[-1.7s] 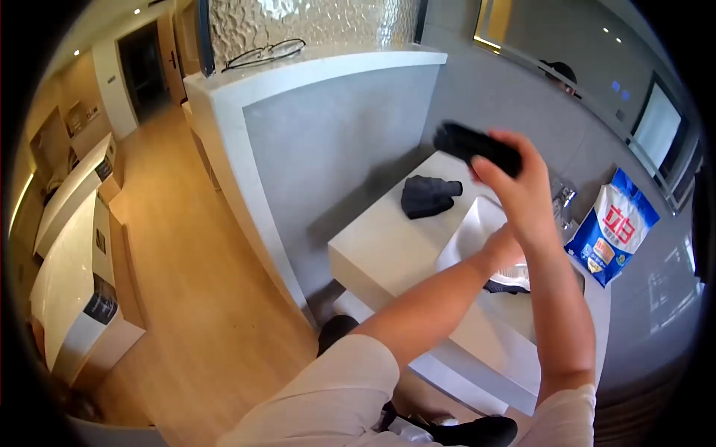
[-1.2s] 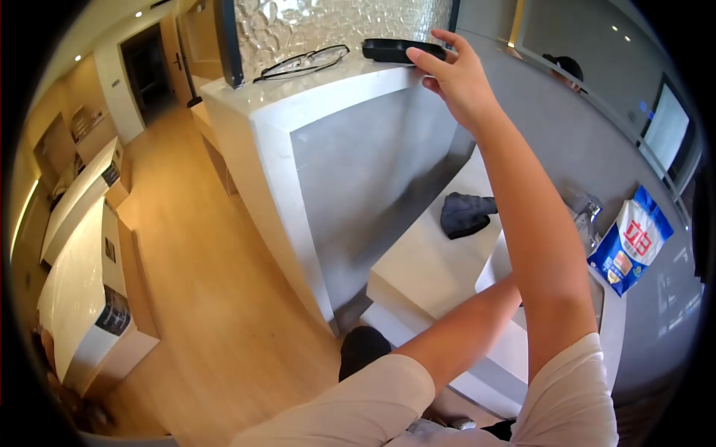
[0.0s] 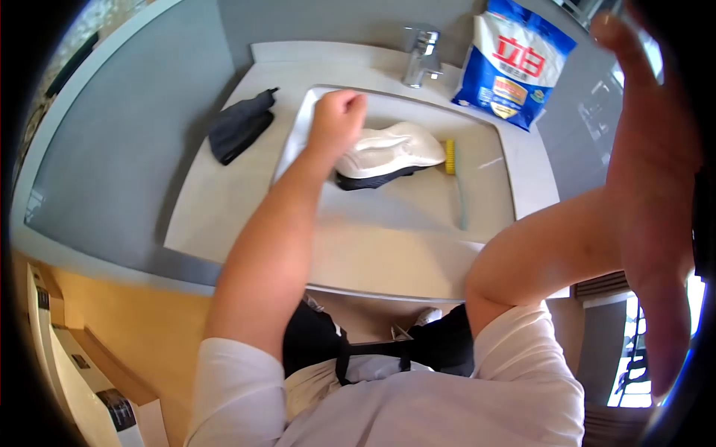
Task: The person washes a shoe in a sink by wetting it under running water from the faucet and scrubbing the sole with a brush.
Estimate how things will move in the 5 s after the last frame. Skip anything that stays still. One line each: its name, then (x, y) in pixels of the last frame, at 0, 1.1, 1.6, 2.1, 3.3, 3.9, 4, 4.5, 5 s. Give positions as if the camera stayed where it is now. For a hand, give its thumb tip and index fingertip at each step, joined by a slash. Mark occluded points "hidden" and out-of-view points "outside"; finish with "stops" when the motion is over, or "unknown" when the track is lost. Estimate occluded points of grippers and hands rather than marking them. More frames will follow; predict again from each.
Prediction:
left hand: (364, 99)/(358, 111) (362, 103)/(358, 119) (363, 101)/(357, 115) (368, 101)/(362, 114) (367, 98)/(361, 113) (370, 98)/(364, 115) (369, 98)/(363, 114) (365, 104)/(360, 115) (406, 133)/(403, 118)

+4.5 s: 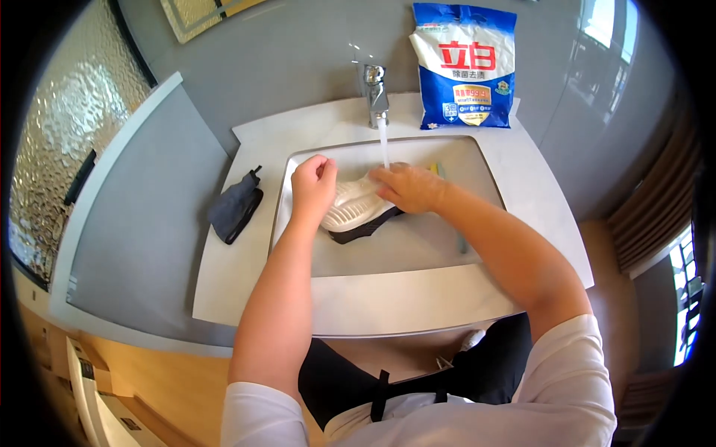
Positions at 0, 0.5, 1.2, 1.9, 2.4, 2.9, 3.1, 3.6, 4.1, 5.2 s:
chrome faucet lever: (368, 67) (368, 67) (368, 67) (363, 67) (389, 69) (380, 67) (381, 64) (384, 67) (378, 64) (378, 64)
left hand: (332, 162)/(332, 173) (377, 177)/(373, 163) (400, 163)/(394, 166) (352, 56)/(338, 55) (400, 52)/(392, 53) (377, 63)/(377, 59) (382, 60)/(381, 58) (389, 59)/(383, 54) (386, 158)/(387, 155) (404, 174)/(402, 165)

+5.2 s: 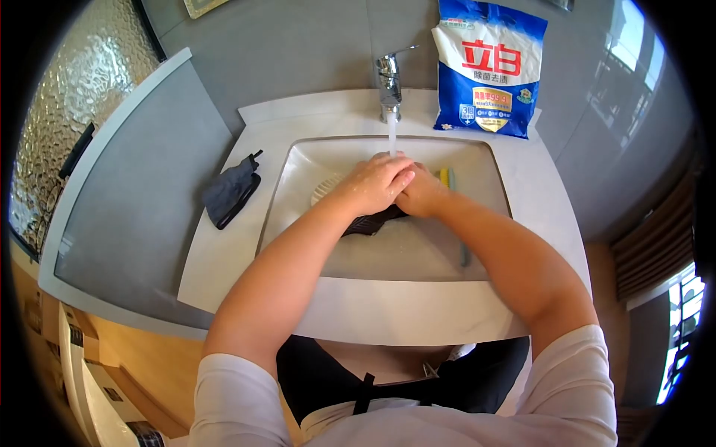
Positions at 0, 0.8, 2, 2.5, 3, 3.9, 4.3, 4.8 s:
black sneaker with white sole: (371, 218) (371, 218) (371, 218) (375, 210) (387, 193) stops
left hand: (410, 174)/(409, 164) (409, 176)/(408, 162) (388, 160)/(392, 154) (386, 211)/(369, 177) (384, 203)/(377, 161) stops
right hand: (390, 190)/(380, 181) (389, 192)/(379, 180) (405, 147)/(384, 156) (387, 184)/(384, 168) (394, 175)/(397, 153) (388, 180)/(394, 158) stops

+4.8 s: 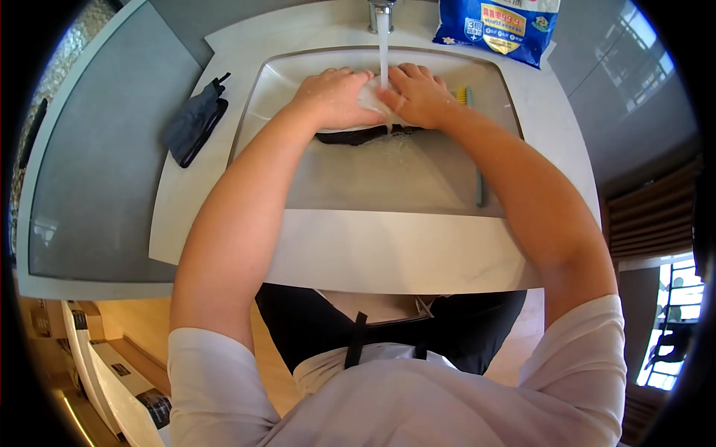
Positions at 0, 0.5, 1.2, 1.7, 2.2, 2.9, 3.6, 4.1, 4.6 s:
left hand: (379, 121)/(365, 76) (378, 121)/(366, 76) (378, 121)/(366, 75) (377, 121)/(365, 74) (375, 121)/(366, 75) (379, 122)/(368, 76) (383, 120)/(371, 65) (389, 123)/(368, 83) (371, 136)/(366, 76)
right hand: (379, 95)/(386, 76) (378, 96)/(386, 75) (379, 95)/(387, 73) (380, 96)/(387, 74) (381, 94)/(387, 74) (373, 98)/(377, 72) (374, 98)/(383, 68) (376, 99)/(385, 73) (381, 126)/(378, 71)

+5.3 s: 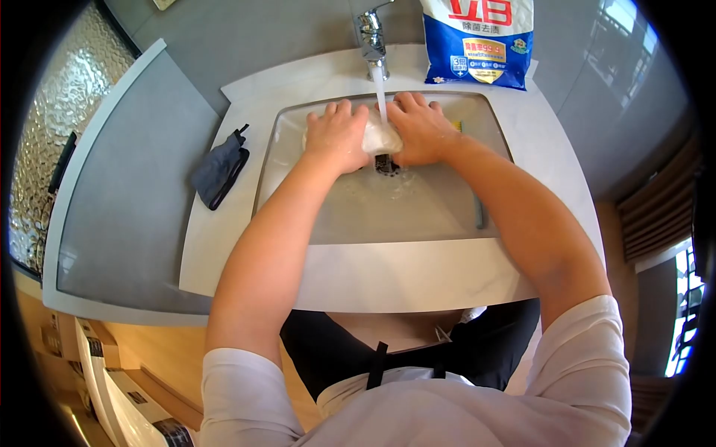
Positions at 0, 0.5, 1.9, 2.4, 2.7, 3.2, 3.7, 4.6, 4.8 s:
black sneaker with white sole: (378, 136) (378, 130) (374, 134) (377, 142) (385, 149) (391, 145) (373, 139) (383, 138) (383, 142)
blue brush with yellow bristles: (475, 201) (475, 201) (475, 201) (475, 201) (475, 201) (475, 201) (433, 178) (431, 158) (422, 150)
left hand: (361, 159)/(358, 115) (361, 148)/(359, 106) (359, 155)/(354, 103) (357, 164)/(344, 117) (363, 167)/(352, 116) (360, 158)/(346, 119) (346, 160)/(333, 115) (360, 162)/(347, 114) (360, 161)/(348, 115)
right hand: (401, 155)/(385, 109) (403, 147)/(386, 103) (399, 147)/(383, 100) (400, 156)/(385, 109) (401, 159)/(391, 113) (427, 158)/(441, 131) (434, 191)/(439, 181) (461, 176)/(459, 171) (449, 168)/(446, 163)

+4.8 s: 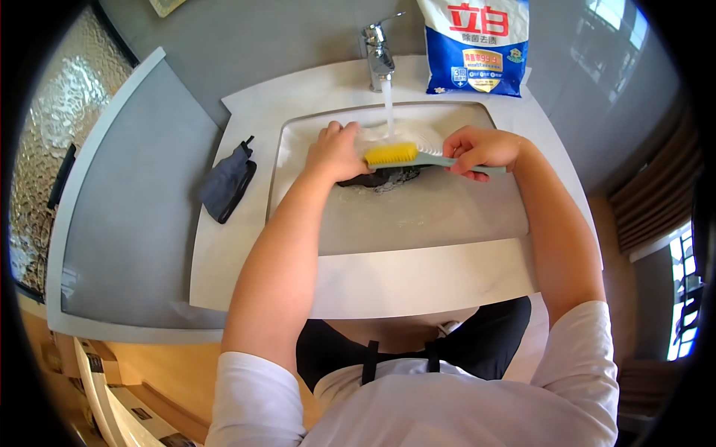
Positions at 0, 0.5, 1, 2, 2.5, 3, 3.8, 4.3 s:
blue brush with yellow bristles: (431, 160) (422, 155) (424, 156) (424, 169) (428, 160) (417, 148) (407, 132) (418, 144)
left hand: (367, 171)/(354, 126) (369, 168)/(353, 129) (368, 169)/(354, 133) (416, 128)/(397, 102) (410, 116)/(407, 113) (394, 104)/(389, 104) (375, 81)/(366, 67) (397, 38)/(395, 14)
right hand: (457, 176)/(452, 171) (441, 178)/(438, 171) (446, 178)/(440, 169) (412, 146)/(411, 149) (417, 139)/(423, 145) (413, 146)/(417, 148) (417, 145)/(415, 141) (430, 162)/(421, 143)

